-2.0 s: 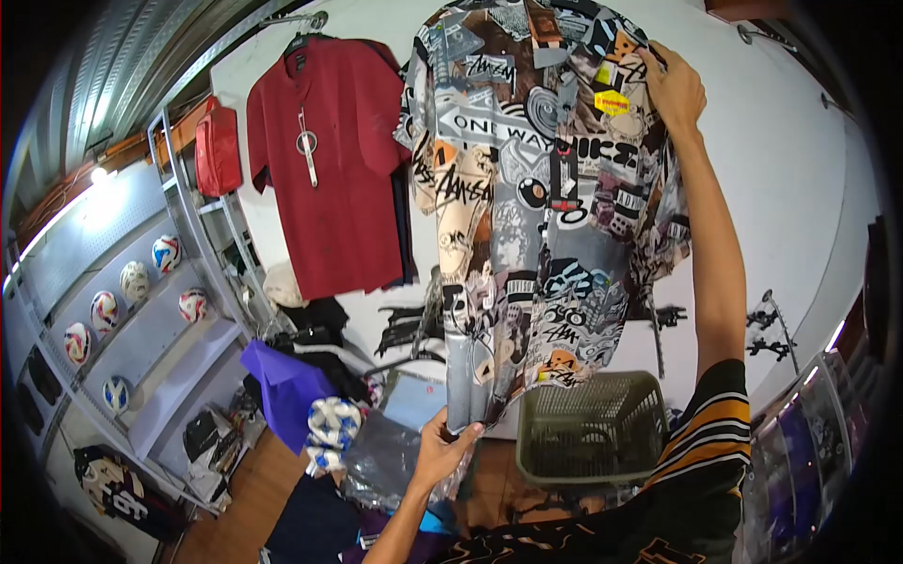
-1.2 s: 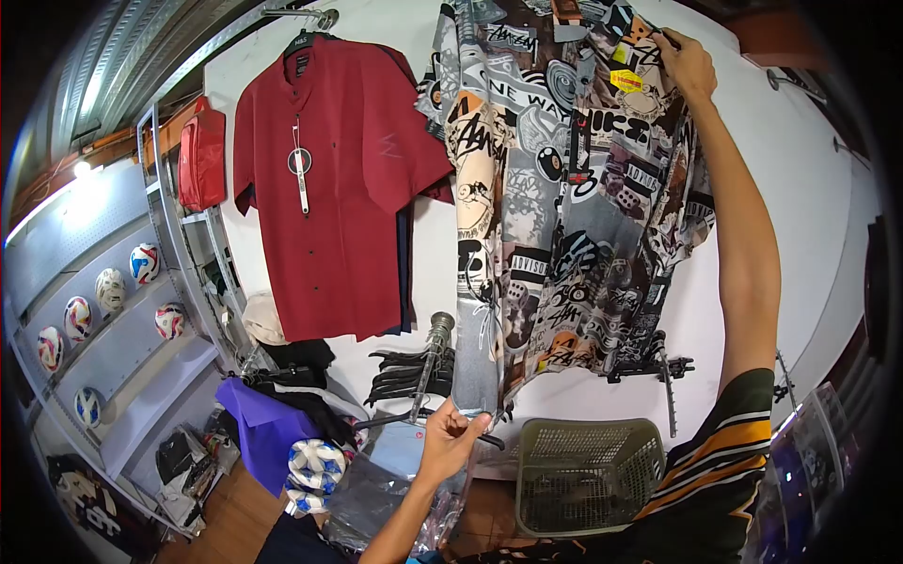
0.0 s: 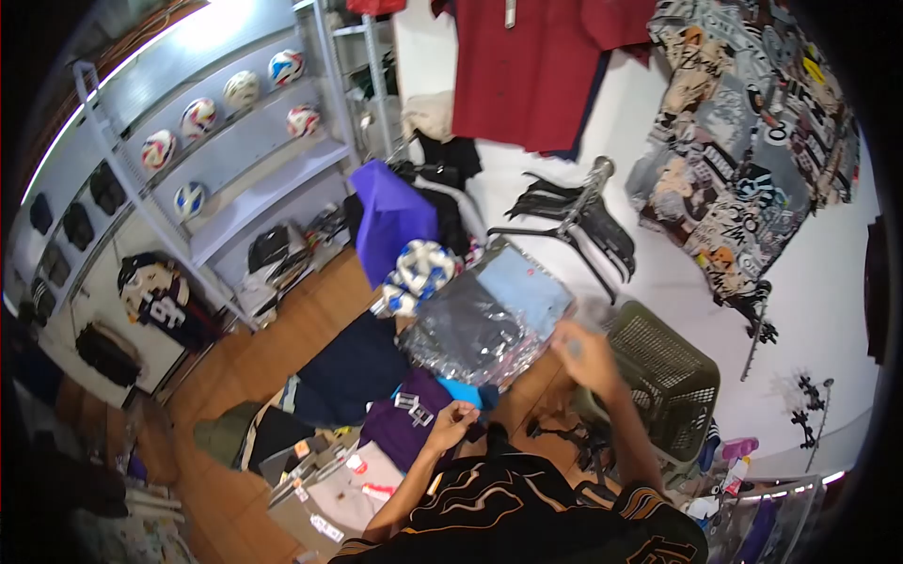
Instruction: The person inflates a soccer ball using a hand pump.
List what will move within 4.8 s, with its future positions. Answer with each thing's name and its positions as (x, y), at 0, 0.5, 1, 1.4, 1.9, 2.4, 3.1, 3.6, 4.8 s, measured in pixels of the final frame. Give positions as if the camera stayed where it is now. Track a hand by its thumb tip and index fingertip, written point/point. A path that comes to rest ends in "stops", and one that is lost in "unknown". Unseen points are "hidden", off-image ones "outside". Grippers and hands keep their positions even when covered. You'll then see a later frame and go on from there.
blue and white soccer ball: (426, 266) (426, 266) (426, 266) (426, 266) (425, 267) (433, 273) (408, 385) outside outside
left hand: (478, 412)/(476, 409) (422, 447)/(420, 446) (426, 394)/(424, 397) (415, 397)/(413, 401) (409, 397)/(407, 401) (411, 423)/(410, 425) (399, 479)/(403, 481) outside unknown
right hand: (555, 346)/(558, 331) (454, 398)/(453, 387) (431, 315)/(431, 302) (420, 295)/(419, 274) (420, 291)/(422, 273) (433, 291)/(432, 277) (413, 385)/(408, 374) (350, 557)/(349, 562) unknown

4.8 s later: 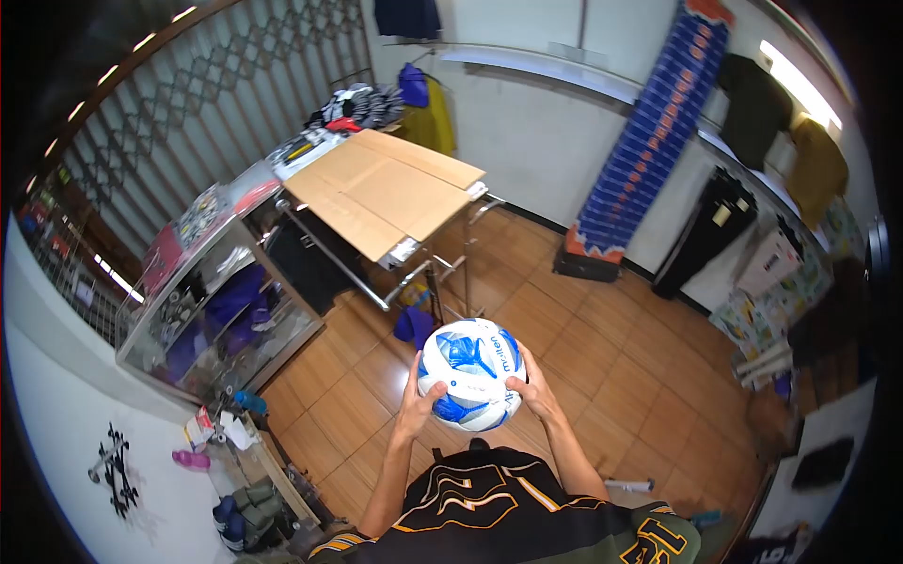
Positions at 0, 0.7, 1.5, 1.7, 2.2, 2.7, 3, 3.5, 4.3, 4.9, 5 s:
blue and white soccer ball: (471, 374) (350, 280) (338, 223) (346, 205) (385, 187) (377, 174) stops
left hand: (445, 384)/(425, 353) (308, 293)/(307, 284) (301, 215)/(306, 220) (314, 194)/(320, 199) (345, 173)/(358, 173) (333, 153)/(334, 143) (335, 148)/(339, 145) (333, 151)/(335, 147) (329, 175)/(333, 172) (321, 153)/(321, 140) (316, 156)/(314, 141)
right hand: (504, 378)/(510, 340) (373, 256)/(378, 246) (346, 200)/(360, 202) (351, 180)/(369, 184) (386, 163)/(404, 166) (354, 162)/(359, 156) (332, 178)/(337, 174) (336, 182)/(340, 178) (327, 172)/(330, 170) stops

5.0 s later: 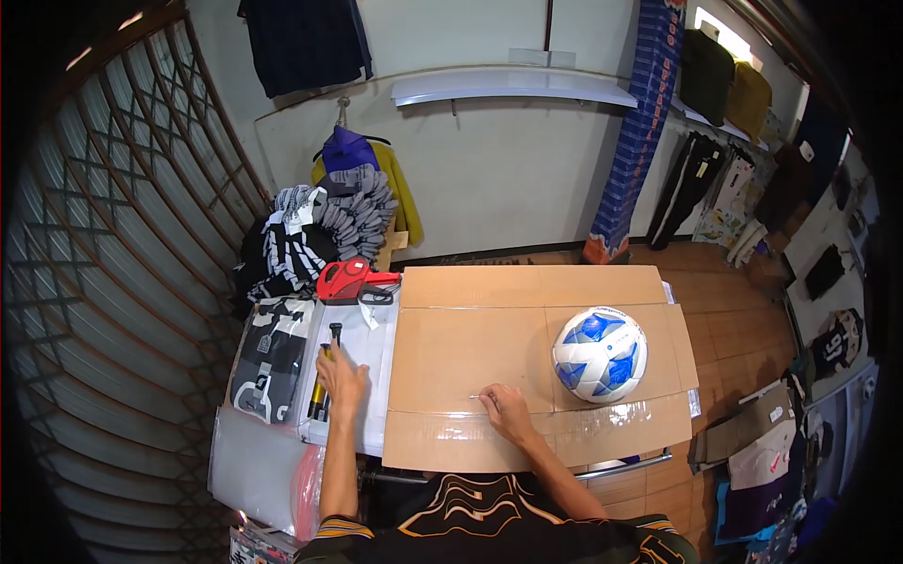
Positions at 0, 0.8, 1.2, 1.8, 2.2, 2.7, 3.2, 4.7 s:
yellow and black hand pump: (323, 378) (363, 376) (456, 392) (460, 395) (456, 399) (460, 384) (461, 387) (464, 392)
small metal inflation needle: (476, 396) (477, 394) (492, 384) (505, 382) (503, 383) (504, 383) (504, 382) (502, 327)
left hand: (357, 367)/(330, 341) (365, 357)/(343, 343) (462, 376)/(445, 352) (468, 385)/(447, 359) (467, 356)/(442, 331) (473, 329)/(468, 316) (465, 331)/(466, 324) (484, 330)/(488, 324)
right hand: (482, 399)/(484, 398) (483, 397)/(485, 396) (499, 388)/(501, 387) (511, 387)/(513, 387) (511, 386)/(512, 385) (511, 386)/(513, 384) (510, 385)/(513, 383) (508, 323)/(506, 325)

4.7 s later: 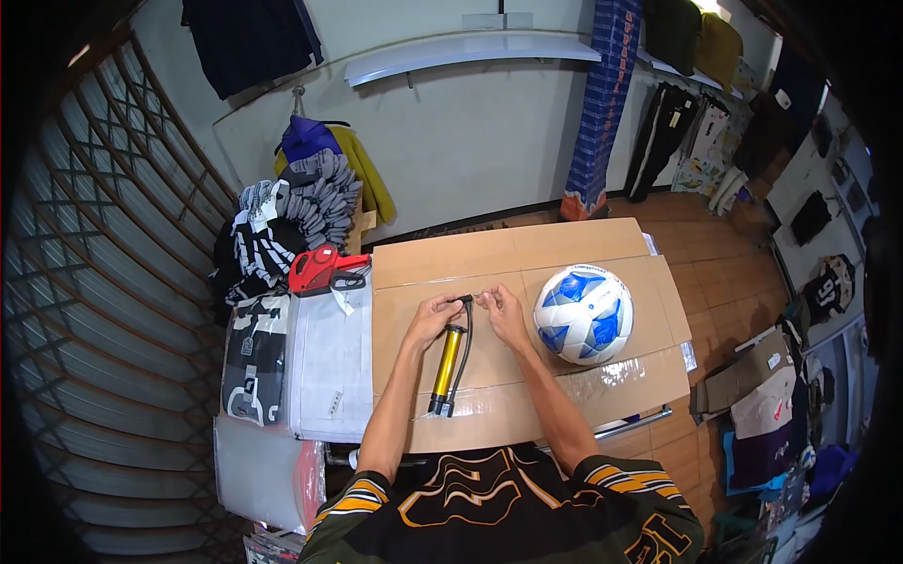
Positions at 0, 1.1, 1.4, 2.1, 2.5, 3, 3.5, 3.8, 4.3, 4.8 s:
blue and white soccer ball: (583, 314) (583, 314) (583, 314) (583, 314) (583, 314) (583, 314) (583, 313) (586, 304) (598, 294) (600, 308)
yellow and black hand pump: (447, 368) (449, 371) (449, 372) (452, 377) (451, 378) (451, 378) (453, 376) (470, 372) (498, 366) (518, 384)
small metal inflation needle: (478, 296) (479, 302) (480, 305) (487, 301) (487, 301) (487, 304) (507, 302) (520, 301) (558, 291) (563, 310)
left hand: (460, 302)/(464, 295) (464, 306)/(467, 300) (468, 308)/(471, 303) (483, 318)/(461, 300) (480, 319)/(465, 312) (478, 318)/(467, 316) (482, 302)/(476, 313) (508, 299)/(514, 305) (546, 290)/(552, 290) (552, 311)/(558, 313)
right hand: (484, 292)/(482, 294) (485, 300)/(485, 300) (485, 300)/(485, 302) (492, 299)/(492, 300) (492, 300)/(491, 301) (492, 308)/(493, 302) (573, 333)/(642, 312) (591, 328)/(634, 288) (632, 317)/(634, 268) (643, 273)/(633, 267)

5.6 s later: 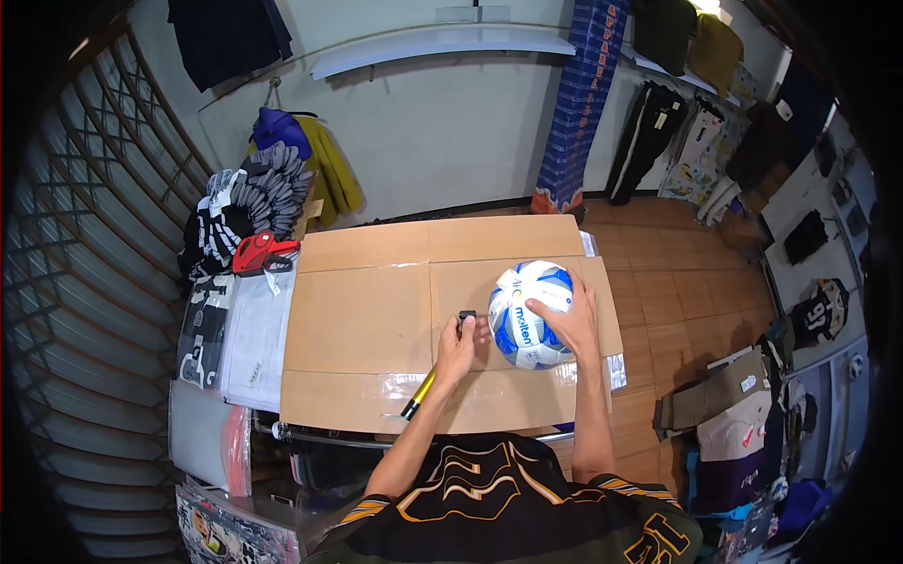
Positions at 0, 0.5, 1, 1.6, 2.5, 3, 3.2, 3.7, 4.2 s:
blue and white soccer ball: (538, 314) (553, 310) (559, 310) (555, 310) (541, 312) (543, 311) (543, 311) (540, 311) (502, 292)
yellow and black hand pump: (426, 386) (448, 381) (461, 384) (477, 388) (465, 384) (469, 383) (469, 383) (470, 384) (433, 369)
small metal inflation needle: (483, 314) (509, 308) (524, 305) (514, 305) hidden hidden hidden hidden hidden
left hand: (470, 314)/(478, 319) (496, 310)/(500, 310) (512, 308)/(512, 314) (509, 307)/(505, 320) (493, 313)/(493, 309) (511, 315)/(508, 310) (513, 312)/(511, 306) (492, 341)/(471, 307) (439, 373)/(426, 352)
right hand: (529, 306)/(570, 270) (567, 293)/(581, 263) (581, 295)/(590, 267) (573, 298)/(588, 268) (552, 299)/(578, 274) (549, 300)/(577, 273) (549, 300)/(577, 273) (548, 328)/(592, 302) (497, 331)/(554, 293)

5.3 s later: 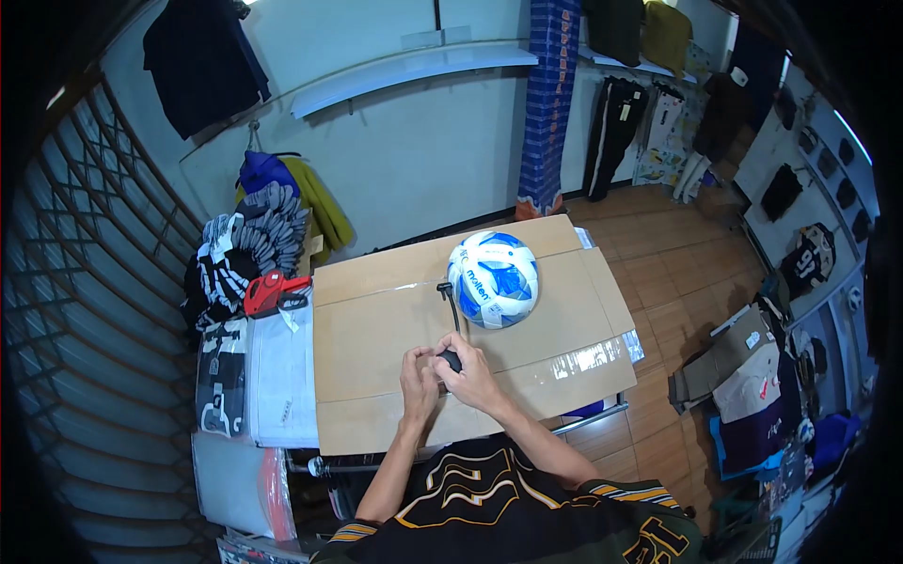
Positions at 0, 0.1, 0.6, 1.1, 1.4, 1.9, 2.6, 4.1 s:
yellow and black hand pump: (446, 365) (445, 365) (457, 369) (454, 367) (453, 373) (453, 371) (457, 381) (450, 367)
left hand: (431, 371)/(428, 352) (434, 360)/(428, 340) (443, 356)/(432, 341) (442, 365)/(432, 345) stops
right hand: (437, 356)/(439, 351) (436, 356)/(436, 353) (418, 355)/(422, 365) (427, 352)/(426, 363) (429, 361)/(430, 372) (419, 353)/(434, 369) (410, 366)/(438, 380) (414, 352)/(418, 353)

